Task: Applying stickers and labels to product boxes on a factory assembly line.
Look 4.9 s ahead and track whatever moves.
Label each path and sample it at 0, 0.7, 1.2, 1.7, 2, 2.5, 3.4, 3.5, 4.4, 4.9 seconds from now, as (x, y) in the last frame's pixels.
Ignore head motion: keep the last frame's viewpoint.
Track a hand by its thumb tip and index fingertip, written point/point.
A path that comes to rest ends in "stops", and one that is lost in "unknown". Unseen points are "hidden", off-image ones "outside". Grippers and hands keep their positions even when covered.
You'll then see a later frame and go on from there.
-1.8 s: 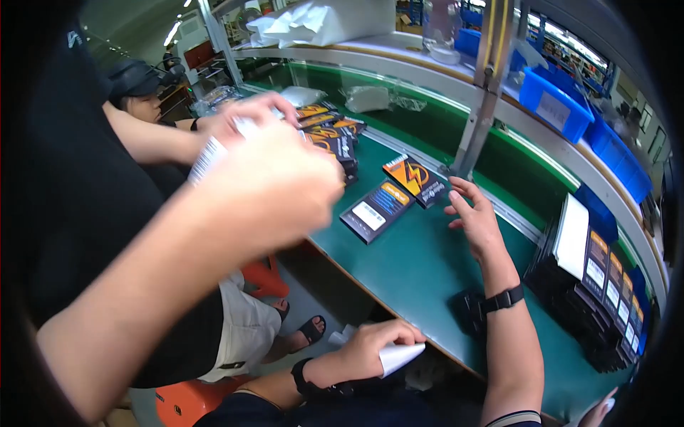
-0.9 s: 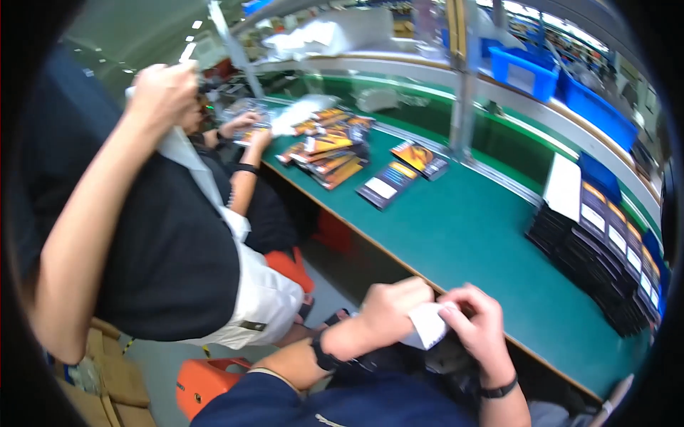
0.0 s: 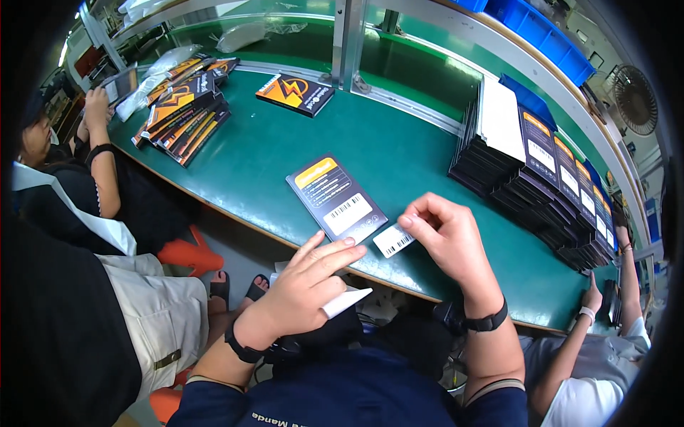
black and orange product box: (336, 202) (336, 205) (338, 206) (339, 207) (338, 209) (361, 306) (240, 150) stops
barcode sticker: (393, 239) (369, 254) (369, 255) (373, 248) (370, 254) (393, 308) hidden hidden hidden hidden
long white label backing strip: (344, 302) (332, 305) (342, 299) (344, 294) (338, 299) (324, 346) (274, 214) (272, 206) (352, 265) (318, 223)
left hand: (349, 296)/(337, 292) (345, 298)/(330, 292) (351, 293)/(330, 291) (351, 286)/(336, 286) (349, 291)/(329, 291) (344, 341)/(343, 328) (225, 171)/(242, 163) (229, 169)/(244, 157) (263, 268)/(278, 219) (276, 319)/(273, 281)
right hand: (400, 220)/(408, 220) (376, 232)/(384, 233) (375, 236)/(388, 234) (386, 224)/(418, 212) (378, 271)/(371, 213) (382, 324)/(368, 295) (399, 271)/(388, 289) (387, 276)/(379, 291) (390, 253)/(373, 238) (343, 129)/(320, 130)

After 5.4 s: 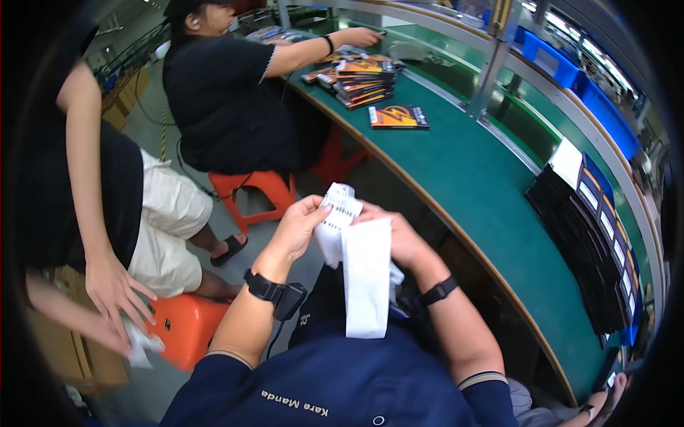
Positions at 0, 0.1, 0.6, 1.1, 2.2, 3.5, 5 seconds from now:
long white label backing strip: (361, 256) (354, 257) (362, 267) (336, 252) (271, 157) (448, 336) outside
left hand: (326, 208)/(329, 208) (329, 216)/(332, 217) (350, 260)/(353, 248) unknown
right hand: (363, 232)/(354, 222) (363, 242)/(357, 234) (381, 261)/(383, 249) (366, 244)/(371, 223) (355, 232)/(353, 224) (455, 363)/(466, 351) outside

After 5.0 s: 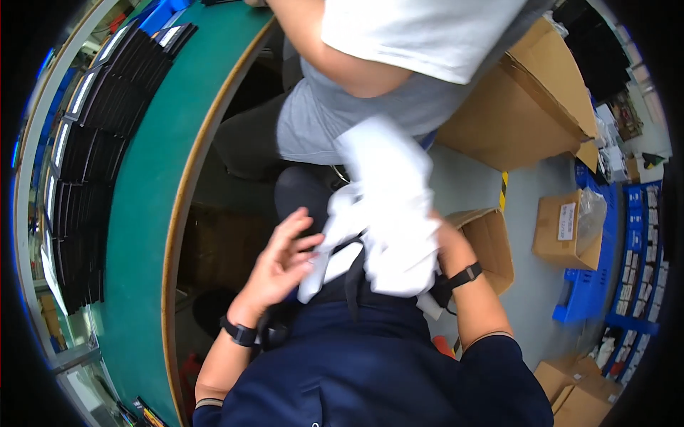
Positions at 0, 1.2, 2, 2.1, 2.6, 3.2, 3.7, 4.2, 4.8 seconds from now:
black and orange product box: (147, 413) (147, 413) (147, 413) (147, 413) (148, 423) stops
long white label backing strip: (385, 213) (465, 260) hidden hidden hidden hidden hidden hidden hidden
folded strip of barcode labels: (51, 272) (51, 272) (51, 272) (51, 272) (51, 272) (51, 272) (51, 272) (51, 272) (70, 326)
left hand: (307, 265)/(304, 225) (281, 293)/(281, 284) (127, 354)/(122, 347) (139, 363)/(129, 358) (151, 390)/(142, 394) (147, 395)/(139, 396) (149, 402)/(142, 401) (103, 330)/(79, 318) (69, 341)/(69, 337)
right hand: (404, 225)/(392, 210) (443, 223)/(439, 207) (269, 13)/(268, 14) outside outside outside outside (294, 1)/outside outside/(182, 423)

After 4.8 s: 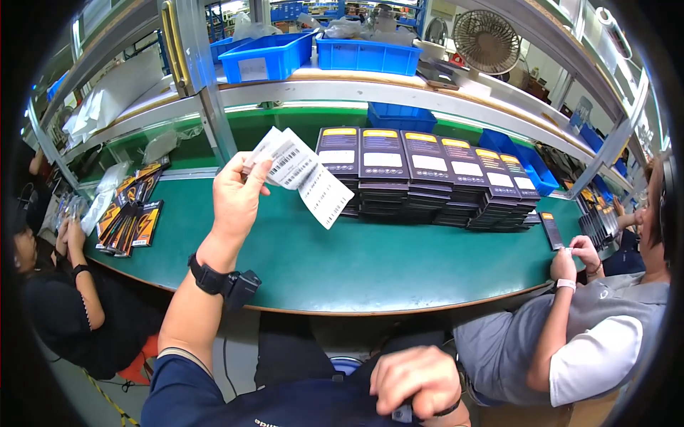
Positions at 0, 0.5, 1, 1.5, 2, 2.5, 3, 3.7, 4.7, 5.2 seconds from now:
folded strip of barcode labels: (296, 173) (300, 237) (296, 226) (306, 246) (309, 247) (315, 272) (313, 272) (356, 381) (362, 361) (362, 362)
left hand: (270, 162)/(272, 161) (281, 208)/(275, 209) (255, 187)/(258, 191) (263, 199)/(269, 199) (273, 208)/(279, 193) (287, 228)/(296, 218) (297, 235)/(302, 220) (339, 357)/(345, 347) (323, 326)/(324, 313) (354, 354)/(354, 341)
right hand: (419, 410)/(382, 402) (337, 315)/(338, 273) (351, 324)/(341, 277) (354, 313)/(343, 290) (357, 317)/(344, 293) (320, 245)/(331, 236) (345, 250)/(343, 245) (411, 372)/(407, 370) (395, 387)/(396, 386) (392, 374)/(389, 355)

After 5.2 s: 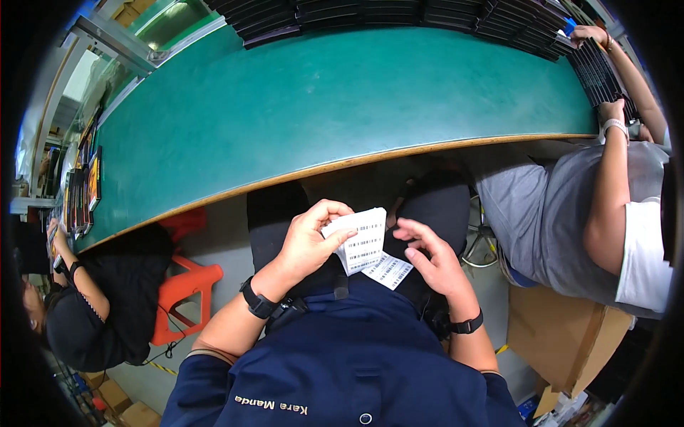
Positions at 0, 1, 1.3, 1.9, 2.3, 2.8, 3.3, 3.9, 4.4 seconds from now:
folded strip of barcode labels: (363, 243) (377, 254) (380, 254) (383, 249) (354, 216) hidden hidden (307, 225) (280, 173)
left hand: (353, 233)/(348, 214) (361, 228)/(373, 224) (362, 234)/(376, 232) (362, 242)/(354, 239) (341, 199)/(335, 189) (281, 161)/(279, 152) (291, 195)/(292, 188) (293, 226)/(284, 195) (262, 161)/(259, 152)
right hand: (408, 254)/(399, 226) (391, 262)/(391, 255) (394, 260)/(394, 252) (397, 255)/(394, 246) (357, 220)/(353, 203) (346, 148)/(348, 137) (338, 211)/(336, 203) (359, 227)/(352, 215) (351, 218)/(347, 201)

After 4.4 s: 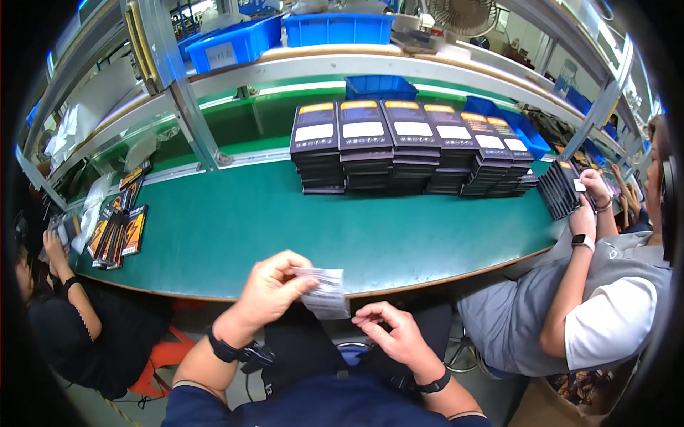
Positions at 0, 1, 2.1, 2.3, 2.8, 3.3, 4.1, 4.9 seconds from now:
folded strip of barcode labels: (324, 291) (303, 264) (321, 269) (329, 274) (333, 281) (328, 282) (318, 282) (304, 289)
stack of dark product boxes: (317, 147) (317, 147) (317, 147) (317, 147) (333, 150) (329, 168) (310, 192) (310, 192)
left hand: (313, 281)/(311, 275) (297, 264)/(295, 256) (315, 248)/(316, 244) (324, 267)/(325, 261) (294, 110)/(303, 115) (319, 125)/(333, 133) (267, 198)/(268, 166) (308, 305)/(320, 277)
right hand: (362, 326)/(360, 314) (321, 347)/(330, 346) (360, 294)/(366, 279) (339, 267)/(356, 233) (341, 270)/(346, 245) (337, 275)/(338, 254) (328, 281)/(335, 255) (312, 296)/(341, 253)

